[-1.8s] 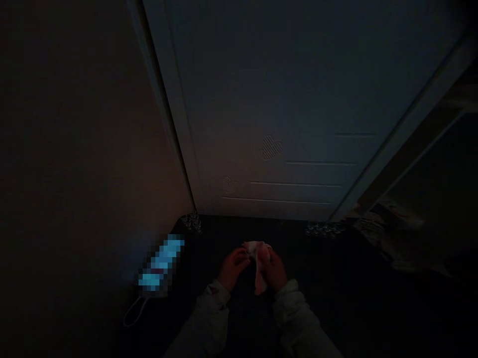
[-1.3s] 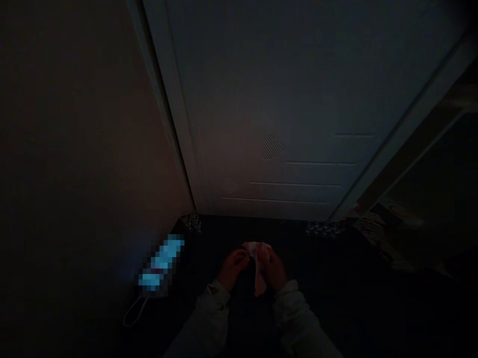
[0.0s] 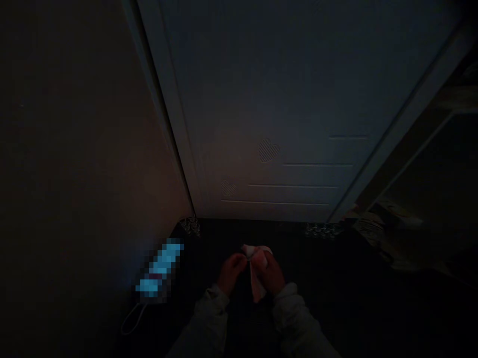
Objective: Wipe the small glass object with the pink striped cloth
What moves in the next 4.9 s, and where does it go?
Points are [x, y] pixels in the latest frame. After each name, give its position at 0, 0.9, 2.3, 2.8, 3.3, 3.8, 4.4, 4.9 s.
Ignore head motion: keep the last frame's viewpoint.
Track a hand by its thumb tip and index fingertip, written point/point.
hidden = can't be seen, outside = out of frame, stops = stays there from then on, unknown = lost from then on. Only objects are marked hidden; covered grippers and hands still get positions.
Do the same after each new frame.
left hand: [247, 260]/[247, 259] [251, 267]/[248, 259] [246, 259]/[247, 259] [246, 260]/[247, 258] [246, 260]/[247, 258] [245, 258]/[244, 251] [246, 261]/[241, 247] [248, 263]/[245, 253]

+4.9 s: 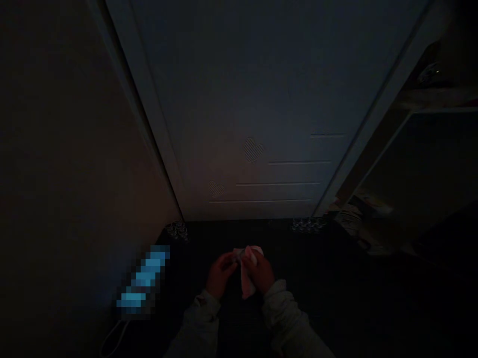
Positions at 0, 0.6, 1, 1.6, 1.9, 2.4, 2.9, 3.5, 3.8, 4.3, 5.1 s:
left hand: [237, 264]/[235, 254] [237, 263]/[236, 256] [238, 265]/[236, 257] [237, 264]/[237, 258] [238, 265]/[238, 258] [240, 266]/[240, 262] [241, 268]/[239, 267] [239, 267]/[236, 258] stops

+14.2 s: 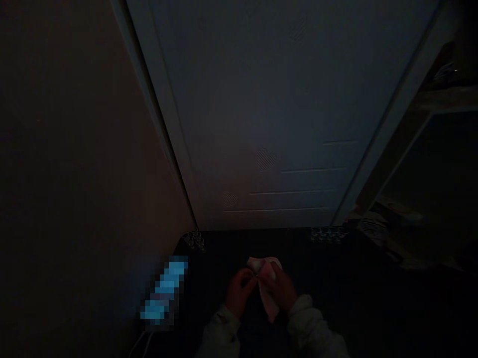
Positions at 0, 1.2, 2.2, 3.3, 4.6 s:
right hand: [263, 274]/[262, 271] [265, 271]/[263, 266] [264, 272]/[263, 266] [268, 268]/[263, 270] [270, 267]/[263, 269]

